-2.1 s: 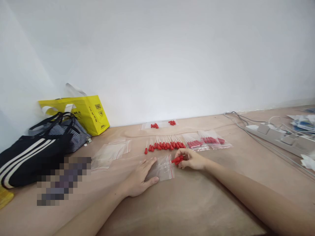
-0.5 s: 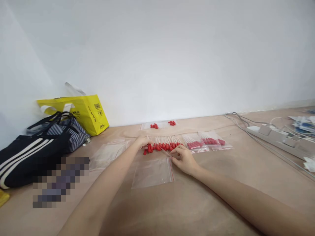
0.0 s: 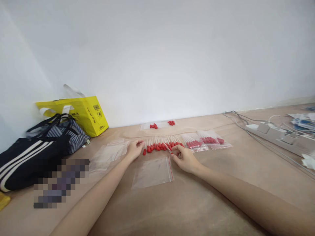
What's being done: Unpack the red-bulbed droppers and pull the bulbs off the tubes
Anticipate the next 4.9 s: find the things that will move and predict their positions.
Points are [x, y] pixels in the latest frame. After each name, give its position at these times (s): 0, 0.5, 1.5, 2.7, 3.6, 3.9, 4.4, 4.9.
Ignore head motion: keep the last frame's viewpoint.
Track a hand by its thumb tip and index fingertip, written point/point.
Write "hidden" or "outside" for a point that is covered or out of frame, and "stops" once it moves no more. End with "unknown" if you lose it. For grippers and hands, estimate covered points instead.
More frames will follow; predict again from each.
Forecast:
clear zip bag: [152, 173] [152, 173] hidden [113, 153] stops
clear zip bag: [194, 142] [194, 142] [194, 142] [194, 141] [158, 178] [157, 171] stops
red-bulbed dropper: [170, 150] [156, 142] hidden hidden hidden hidden hidden hidden
right hand: [174, 156]/[171, 151] [153, 143]/[156, 143] [183, 155]/[186, 159] [197, 145]/[196, 147] [172, 174]/[171, 179] [173, 157]/[175, 160] [167, 167]/[169, 162] [166, 168]/[168, 164]

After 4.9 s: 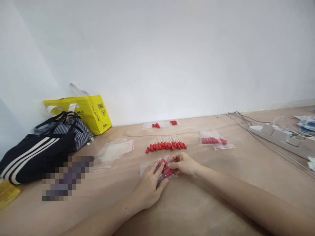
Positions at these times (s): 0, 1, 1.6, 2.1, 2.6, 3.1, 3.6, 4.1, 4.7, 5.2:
left hand: [166, 179]/[166, 163] [176, 175]/[173, 154] [168, 162]/[173, 156] [167, 159]/[173, 160] [169, 158]/[171, 162] [170, 158]/[173, 162] [169, 157]/[171, 161] [167, 157]/[170, 162] [167, 157]/[171, 162] [166, 180]/[166, 159]
right hand: [168, 166]/[170, 163] [174, 164]/[174, 153] [177, 161]/[179, 153] [173, 165]/[176, 153] [170, 162]/[174, 155] [174, 164]/[173, 154] [171, 162]/[173, 154] [169, 162]/[171, 154] [173, 161]/[172, 152] [173, 164]/[170, 165]

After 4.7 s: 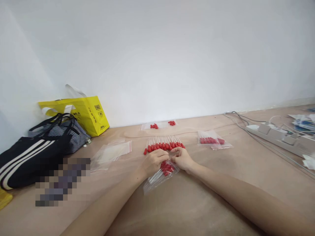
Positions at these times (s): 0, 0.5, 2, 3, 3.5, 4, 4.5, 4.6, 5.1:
clear zip bag: [160, 175] [161, 171] [162, 166] [162, 167] [163, 167] [161, 167] stops
bunch of red-bulbed droppers: hidden hidden [169, 164] [176, 163] [182, 155] [195, 135] [186, 142] stops
left hand: [164, 158]/[169, 164] [164, 181]/[164, 160] [165, 173]/[165, 158] [165, 174]/[166, 159] [164, 174]/[166, 160] [163, 174]/[164, 161] stops
right hand: [171, 162]/[170, 153] [172, 165]/[168, 166] [170, 175]/[166, 168] [176, 172]/[174, 167] [180, 160]/[177, 156] [194, 135]/[192, 134] [182, 140]/[182, 144] [186, 138]/[185, 145] [189, 143]/[187, 139]

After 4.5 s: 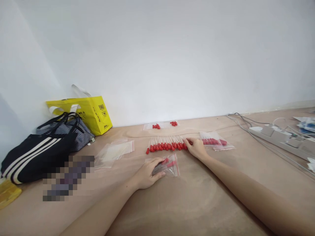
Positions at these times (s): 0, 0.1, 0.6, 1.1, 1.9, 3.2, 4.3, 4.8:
clear zip bag: [163, 167] [163, 167] [162, 167] [162, 166] [163, 167] [161, 166] [156, 165] [115, 142]
red-bulbed droppers: [166, 163] [166, 163] [165, 163] [165, 163] [169, 166] [198, 138] [191, 142] [190, 143]
left hand: [165, 173]/[166, 161] [164, 173]/[166, 161] [163, 173]/[165, 160] [163, 174]/[164, 158] [163, 174]/[164, 160] [161, 175]/[163, 161] [154, 170]/[172, 167] [118, 138]/[123, 133]
right hand: [184, 140]/[184, 144] [188, 138]/[187, 145] [191, 143]/[189, 140] [173, 167]/[170, 163] [169, 170]/[169, 167] [198, 141]/[196, 140] [191, 141]/[191, 143] [208, 141]/[218, 141]

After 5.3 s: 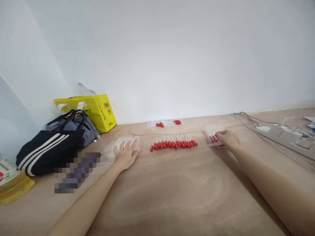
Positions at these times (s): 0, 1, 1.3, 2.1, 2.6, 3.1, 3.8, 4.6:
clear zip bag: [204, 145] [169, 168] [167, 165] [166, 168] [165, 167] [166, 168] [167, 167] [169, 165]
left hand: [138, 150]/[137, 140] [175, 178]/[176, 160] [174, 173]/[173, 158] [173, 158]/[177, 161] [171, 156]/[174, 161] [173, 159]/[174, 164] [168, 177]/[169, 157] [168, 173]/[169, 157]

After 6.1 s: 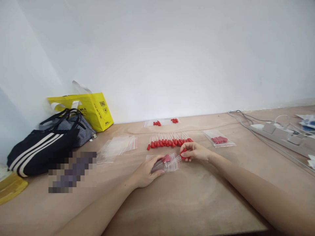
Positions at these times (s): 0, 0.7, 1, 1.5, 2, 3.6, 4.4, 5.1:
clear zip bag: [164, 163] [160, 170] [160, 167] [159, 166] [158, 168] [159, 169] [159, 169] [163, 168]
bunch of red-bulbed droppers: [182, 155] [162, 152] [147, 151] hidden hidden [143, 144] [145, 144] [147, 144]
left hand: [163, 171]/[166, 157] [166, 150]/[168, 152] [152, 145]/[152, 145] unknown
right hand: [183, 155]/[183, 152] [167, 165]/[162, 161] [169, 158]/[166, 154] [171, 160]/[164, 159] [170, 163]/[162, 163] [172, 161]/[166, 158] [173, 162]/[166, 161] [177, 161]/[177, 162]

